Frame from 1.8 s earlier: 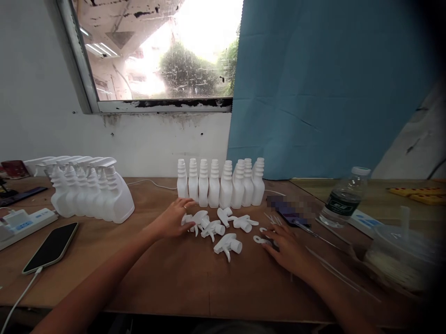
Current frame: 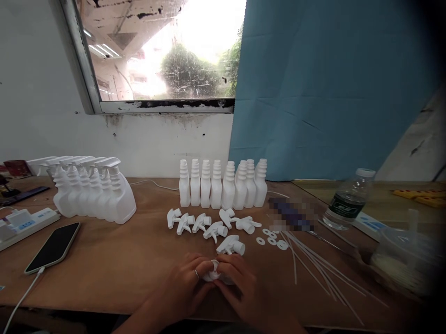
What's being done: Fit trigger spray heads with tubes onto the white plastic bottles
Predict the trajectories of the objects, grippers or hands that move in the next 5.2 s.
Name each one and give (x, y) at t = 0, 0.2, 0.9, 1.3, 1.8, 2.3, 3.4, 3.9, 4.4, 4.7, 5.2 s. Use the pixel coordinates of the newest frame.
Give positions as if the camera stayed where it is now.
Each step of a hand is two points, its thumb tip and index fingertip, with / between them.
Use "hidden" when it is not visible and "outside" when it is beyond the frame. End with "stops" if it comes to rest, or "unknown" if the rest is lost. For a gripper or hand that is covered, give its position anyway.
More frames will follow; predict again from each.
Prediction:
white trigger spray head: (213, 272) (214, 272) (215, 271) (212, 274) (224, 274) (224, 274) (220, 274) (217, 271) (215, 273) stops
thin translucent dip tube: hidden hidden hidden hidden hidden (304, 251) (310, 200) (224, 227) (226, 227) (225, 226) (222, 224)
left hand: (212, 284)/(218, 270) (211, 281)/(218, 271) (212, 279)/(217, 269) (214, 281)/(218, 267) (212, 283)/(222, 272) (211, 281)/(220, 273) (210, 284)/(219, 262) (213, 283)/(219, 258) (213, 285)/(219, 262) (215, 285)/(219, 265) (214, 285)/(220, 269)
right hand: (223, 279)/(215, 272) (222, 279)/(213, 270) (223, 278)/(214, 267) (225, 276)/(210, 265) (274, 249)/(266, 236) (305, 255)/(313, 264) (310, 213)/(305, 213) (224, 224)/(227, 241) (225, 228)/(235, 249) (225, 228)/(234, 249) (220, 232)/(229, 255)

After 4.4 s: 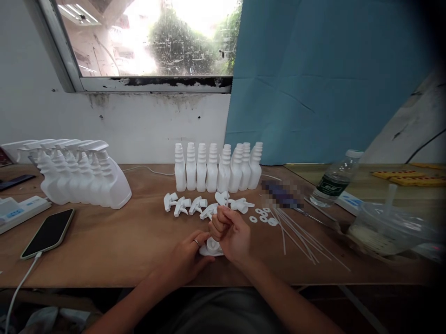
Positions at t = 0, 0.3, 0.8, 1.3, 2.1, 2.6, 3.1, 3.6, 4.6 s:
white trigger spray head: (212, 248) (211, 247) (210, 249) (208, 250) (229, 250) (281, 227) (326, 218) (314, 223) (229, 167)
white plastic bottle: (180, 169) (180, 169) (180, 169) (180, 169) (180, 169) (180, 169) (180, 169) (169, 169) (211, 223)
thin translucent dip tube: (222, 206) (222, 205) (219, 204) (203, 203) (173, 220) (243, 211) (270, 188) (236, 188) hidden
left hand: (210, 258)/(215, 239) (211, 258)/(215, 241) (211, 258)/(216, 245) (212, 259)/(215, 249) (214, 257)/(213, 232) (155, 178)/(162, 175) (184, 173)/(176, 163) (167, 178)/(167, 161) (207, 231)/(207, 208)
right hand: (222, 207)/(231, 226) (222, 207)/(230, 226) (218, 210)/(225, 231) (205, 214)/(214, 233) (228, 258)/(230, 249) (277, 229)/(281, 220) (309, 221)/(321, 209) (303, 226)/(308, 212) (233, 180)/(228, 164)

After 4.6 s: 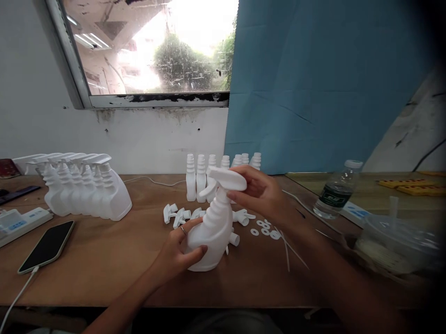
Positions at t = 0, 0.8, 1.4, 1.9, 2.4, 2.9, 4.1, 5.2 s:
white trigger spray head: (224, 181) (196, 187) (198, 192) (198, 191) (197, 193) (197, 194) (113, 161) (115, 160)
white plastic bottle: (210, 237) (201, 244) (201, 246) (202, 246) (201, 247) (202, 250) (130, 195) (130, 196)
white trigger spray head: (169, 212) (169, 212) (169, 212) (169, 212) (169, 212) (169, 212) (169, 212) (187, 247)
small white ring washer: hidden hidden hidden hidden hidden hidden (256, 232) (241, 254)
left hand: (205, 246)/(205, 221) (186, 188)/(187, 179) (186, 189)/(188, 181) (185, 192)/(188, 183) (186, 192)/(187, 183) (191, 250)/(191, 230) (130, 201)/(114, 196) (191, 247)/(187, 231)
right hand: (228, 194)/(224, 177) (196, 204)/(192, 193) (194, 210)/(196, 194) (192, 208)/(193, 195) (198, 207)/(193, 199) (190, 213)/(189, 215) (267, 237)/(265, 241) (246, 256)/(239, 258)

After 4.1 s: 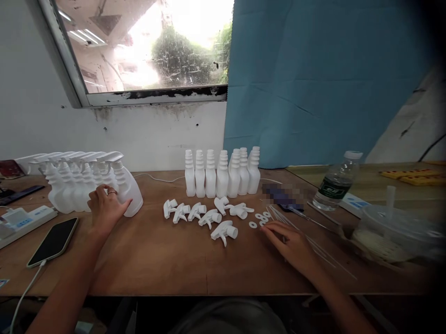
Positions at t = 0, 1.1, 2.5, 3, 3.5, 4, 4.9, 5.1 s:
white trigger spray head: (169, 207) (185, 240) (208, 255) stops
thin translucent dip tube: hidden hidden hidden (295, 226) (289, 199) (229, 201) (230, 217) (231, 207)
small white ring washer: (253, 225) (238, 246) (210, 248) hidden hidden hidden hidden hidden
left hand: (130, 198)/(114, 193) (189, 240)/(185, 225) (207, 264)/(212, 260) (206, 262)/(211, 252) (206, 262)/(211, 246) (207, 264)/(213, 243) (207, 264)/(212, 247) (208, 263)/(213, 251)
right hand: (264, 229)/(262, 233) (243, 248)/(236, 250) (216, 259)/(208, 259) (300, 226)/(297, 229) (302, 214)/(301, 216) (207, 234)/(213, 234) (207, 242)/(212, 248) (208, 241)/(213, 250)

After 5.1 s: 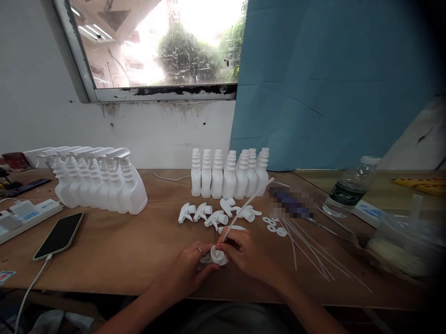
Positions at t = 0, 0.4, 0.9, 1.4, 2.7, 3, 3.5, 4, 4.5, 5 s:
white trigger spray head: (216, 257) (215, 259) (218, 265) (337, 243) (299, 201) (249, 184) (223, 179) stops
white plastic bottle: (196, 174) (196, 174) (196, 174) (196, 176) (211, 210) (216, 227) (222, 236) stops
thin translucent dip tube: (241, 209) (223, 228) (211, 218) hidden (261, 207) hidden hidden hidden hidden hidden
left hand: (216, 265)/(221, 254) (216, 265)/(219, 253) (221, 262)/(217, 258) (200, 171)/(194, 165) (189, 216)/(203, 201) (203, 242)/(215, 215) (205, 189)/(199, 158) (220, 180)/(220, 173) stops
right hand: (216, 243)/(221, 253) (215, 246)/(221, 256) (236, 240)/(223, 227) (304, 230)/(327, 217) (271, 207)/(281, 198) (235, 198)/(241, 188) (217, 196)/(215, 192) (221, 200)/(219, 189) (218, 199)/(217, 185) (220, 198)/(217, 191)

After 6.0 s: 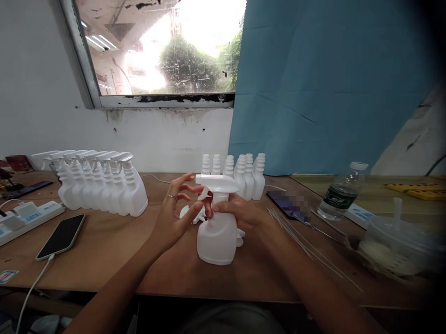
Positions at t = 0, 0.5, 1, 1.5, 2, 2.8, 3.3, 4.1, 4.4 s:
white trigger spray head: (218, 186) (190, 185) (140, 160) stops
white plastic bottle: (217, 236) (194, 233) (149, 194) stops
white trigger spray head: (187, 215) (187, 215) (187, 215) (187, 215) (187, 215) (192, 238) (217, 256) (213, 258) (214, 259)
small white ring washer: hidden hidden hidden (267, 230) (263, 234) (255, 245) (232, 246) (215, 250) (216, 251)
left hand: (200, 202)/(191, 175) (186, 244)/(179, 233) (149, 200)/(142, 195) (148, 198)/(137, 192) (158, 199)/(153, 195) (184, 240)/(188, 240) (207, 257)/(212, 251) (211, 273)/(218, 256) (209, 268)/(220, 258)
right hand: (210, 208)/(208, 206) (208, 214)/(201, 197) (251, 235)/(249, 220) (272, 229)/(270, 231) (268, 237)/(262, 237) (258, 244)/(251, 241) (237, 248)/(231, 250) (221, 266)/(214, 258) (221, 264)/(215, 261)

